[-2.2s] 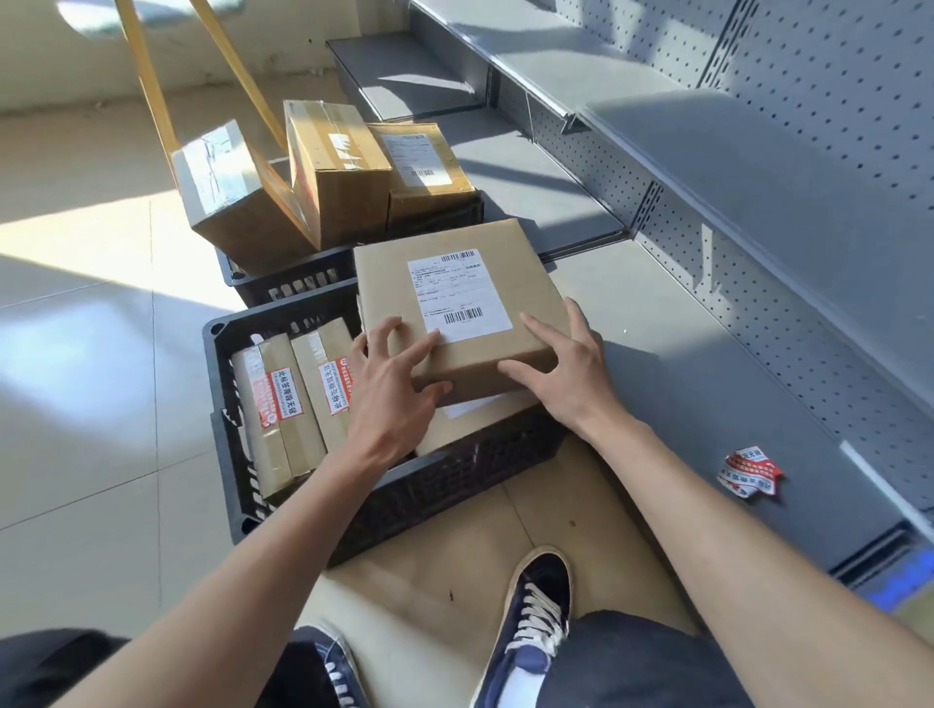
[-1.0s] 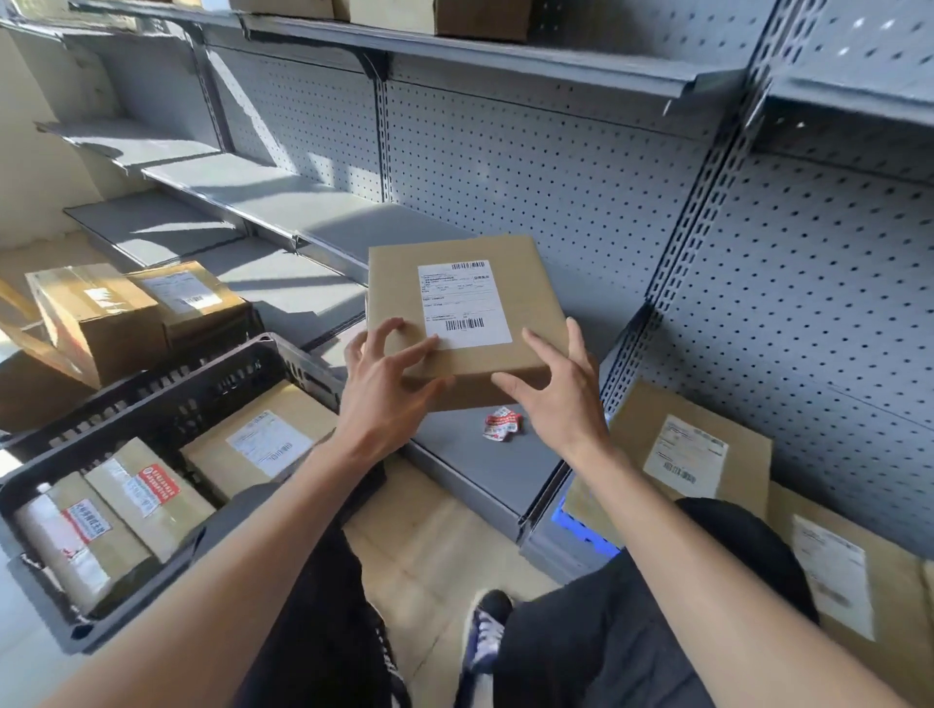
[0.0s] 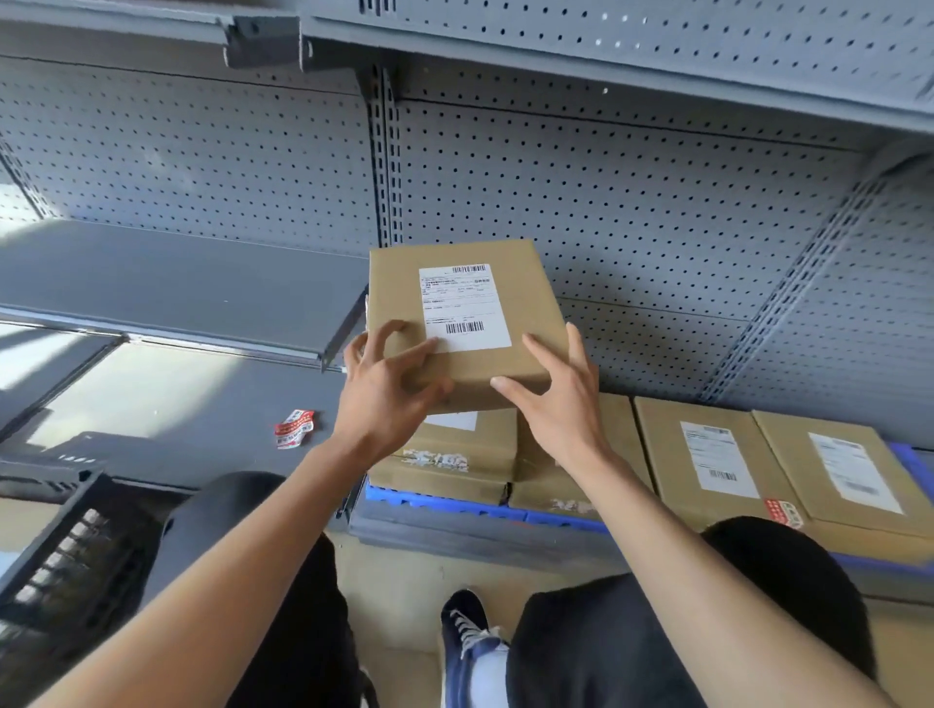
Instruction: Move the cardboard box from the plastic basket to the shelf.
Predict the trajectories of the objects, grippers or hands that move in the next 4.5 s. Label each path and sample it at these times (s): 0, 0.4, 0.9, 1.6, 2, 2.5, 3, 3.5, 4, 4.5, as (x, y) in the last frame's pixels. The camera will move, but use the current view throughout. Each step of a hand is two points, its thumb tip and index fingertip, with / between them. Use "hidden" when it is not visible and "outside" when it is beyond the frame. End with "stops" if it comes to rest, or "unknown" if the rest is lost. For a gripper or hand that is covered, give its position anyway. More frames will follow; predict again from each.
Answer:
flat cardboard box with white shipping label: (463, 318) (584, 344) (632, 394) (609, 416) (603, 417) stops
left hand: (446, 379)/(433, 336) (560, 401)/(557, 358) (608, 445)/(605, 405) (591, 467)/(588, 431) (580, 471)/(579, 437) (573, 473)/(567, 438) (576, 471)/(566, 435) (567, 446)/(558, 414) (444, 438)/(431, 409) (237, 473)/(218, 444)
right hand: (495, 378)/(524, 334) (610, 408)/(640, 369) (661, 452)/(686, 421) (637, 469)/(657, 441) (631, 471)/(650, 442) (625, 472)/(640, 444) (621, 475)/(638, 447) (618, 456)/(624, 431) (490, 420)/(481, 389) (288, 438)/(279, 409)

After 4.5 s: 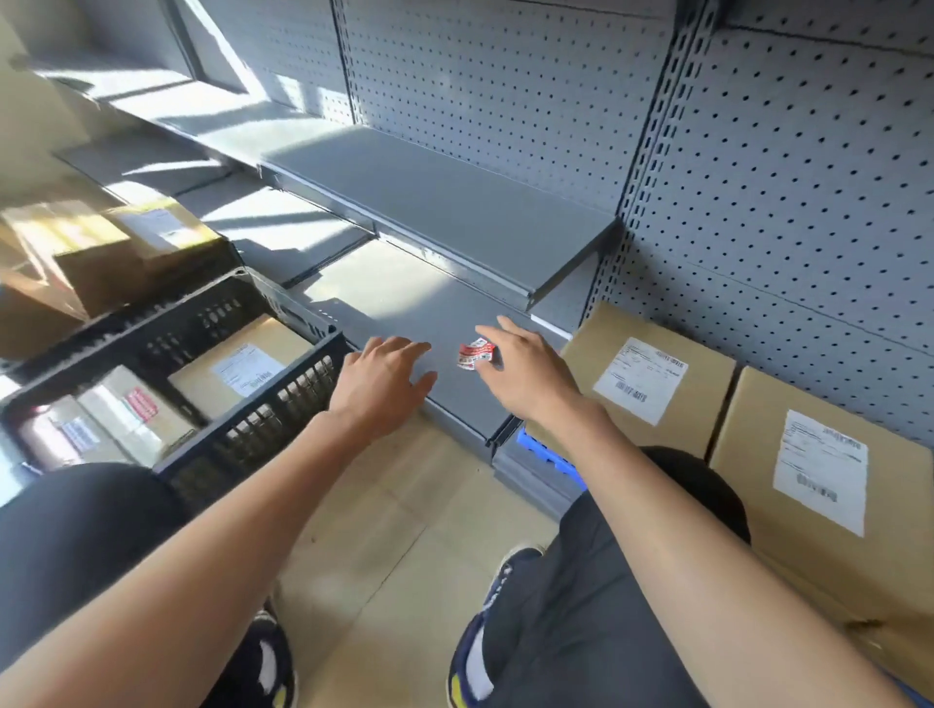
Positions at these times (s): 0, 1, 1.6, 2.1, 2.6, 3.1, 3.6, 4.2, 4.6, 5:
cardboard box with shipping label and red sticker: (139, 416) (139, 416) (136, 415) (138, 413) (113, 399) (98, 358) (107, 327) (90, 284) (82, 297) (80, 301)
left hand: (434, 370)/(427, 341) (128, 426)/(117, 414) (132, 448)/(134, 436) (131, 449)/(132, 432) (87, 452)/(87, 401) (93, 400)/(78, 358) (78, 392)/(54, 371) (92, 329)/(47, 350) (91, 341)/(15, 358) (84, 354)/outside
right hand: (482, 357)/(482, 329) (186, 405)/(185, 379) (141, 435)/(158, 394) (151, 423)/(148, 389) (104, 441)/(118, 381) (102, 385)/(114, 325) (124, 332)/(142, 282) (111, 319)/(191, 272) (114, 351)/(150, 304) (107, 315)/(164, 277)

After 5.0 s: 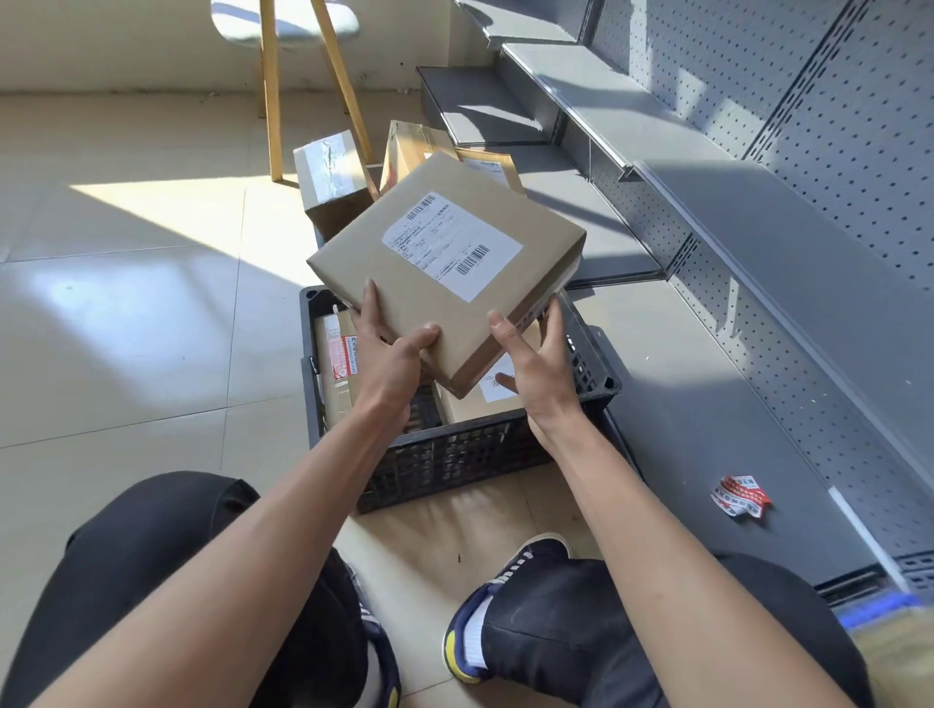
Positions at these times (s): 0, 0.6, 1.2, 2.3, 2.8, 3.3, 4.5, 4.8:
cardboard box with shipping label and red sticker: (450, 266) (458, 291) (456, 305) (653, 329) outside outside hidden hidden
left hand: (437, 329)/(371, 283) (423, 348)/(378, 284) (390, 328)/(376, 300) (586, 406)/(563, 323) (873, 507)/(870, 388) outside unknown
right hand: (487, 313)/(538, 284) (522, 313)/(597, 279) (508, 342)/(552, 303) (663, 432)/(734, 361) outside outside unknown

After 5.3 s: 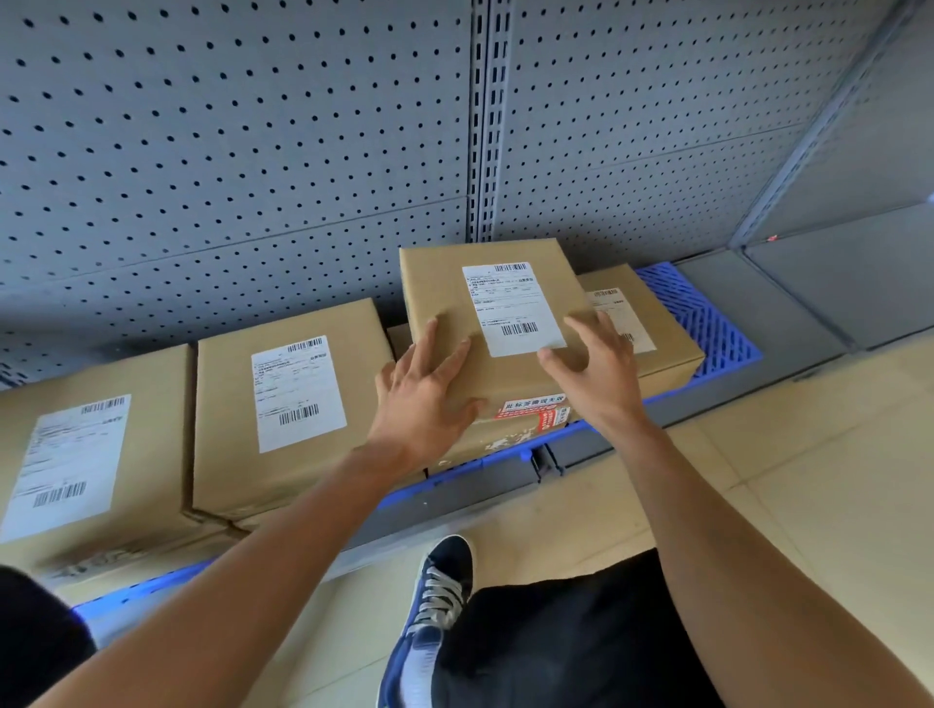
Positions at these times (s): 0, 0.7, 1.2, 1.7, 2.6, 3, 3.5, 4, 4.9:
cardboard box with shipping label and red sticker: (504, 324) (487, 345) (484, 346) (475, 346) (478, 351) (478, 351) (478, 351) (478, 351) hidden
left hand: (482, 401)/(464, 334) (467, 420)/(461, 370) (456, 420)/(445, 377) (445, 434)/(417, 382) (437, 412)/(418, 370) (314, 423)/(302, 380) outside outside unknown
right hand: (540, 350)/(564, 319) (523, 369)/(546, 334) (522, 370)/(545, 334) (514, 367)/(536, 328) (498, 362)/(509, 349) (379, 393)/(384, 368) (9, 503)/(19, 463) outside unknown

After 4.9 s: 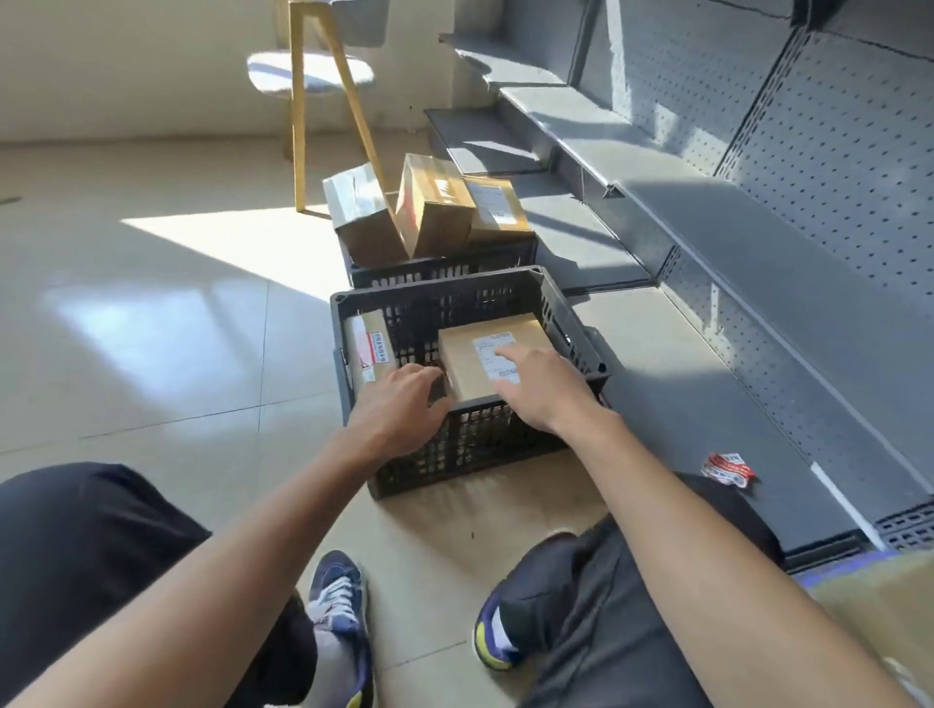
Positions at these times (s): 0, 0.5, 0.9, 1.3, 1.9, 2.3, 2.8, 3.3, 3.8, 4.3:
cardboard box with shipping label and red sticker: (371, 350) (371, 350) (368, 350) (380, 355) (388, 339) (408, 287) (441, 232) (472, 262) (480, 289) (478, 304)
left hand: (451, 395)/(440, 371) (377, 390)/(376, 378) (356, 398)/(364, 402) (357, 400)/(363, 407) (367, 390)/(369, 372) (390, 338)/(378, 316) (400, 287)/(373, 264) (427, 314)/(384, 258) (413, 329)/(397, 291) (406, 328)/(399, 289)
right hand: (501, 376)/(495, 347) (410, 389)/(409, 361) (377, 391)/(374, 369) (366, 396)/(400, 367) (393, 367)/(417, 329) (432, 320)/(447, 275) (506, 262)/(521, 231) (548, 311)/(554, 290) (543, 310)/(567, 296) (527, 324)/(553, 302)

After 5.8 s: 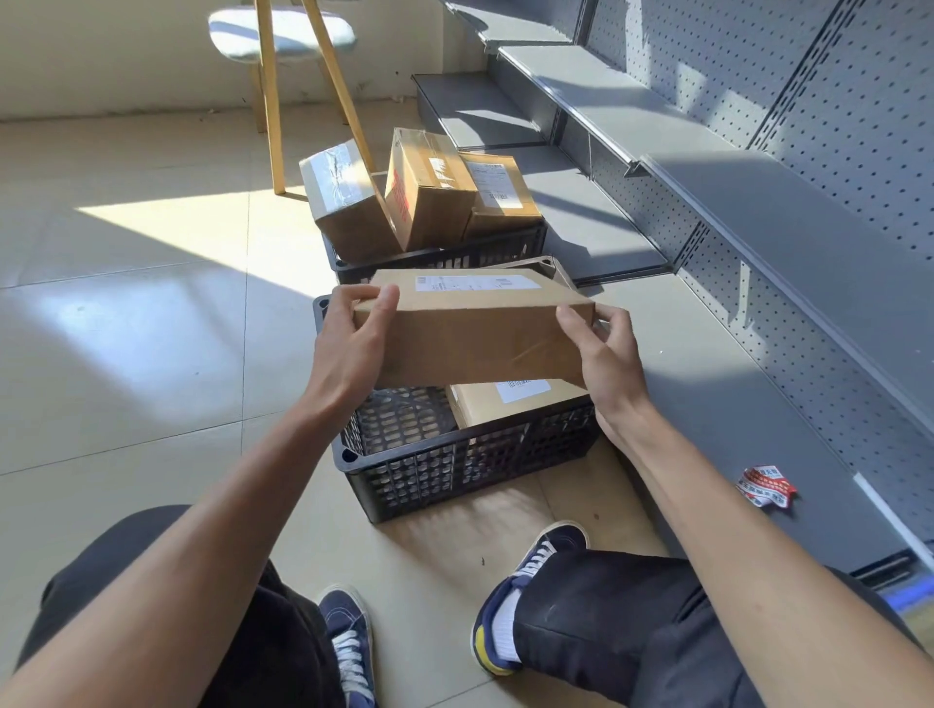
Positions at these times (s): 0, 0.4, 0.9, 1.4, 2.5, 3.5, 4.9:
cardboard box with shipping label and red sticker: (474, 324) (477, 314) (482, 307) (500, 263) (469, 308) (611, 310) outside
left hand: (387, 282)/(382, 293) (400, 310)/(386, 290) (403, 292)/(372, 260) (514, 291)/(423, 250) (391, 318)/(365, 257) (578, 389)/(528, 301) outside
right hand: (557, 315)/(574, 314) (559, 325)/(573, 311) (572, 332)/(598, 303) (558, 320)/(591, 297) (548, 354)/(575, 318) (662, 403)/(725, 356) outside

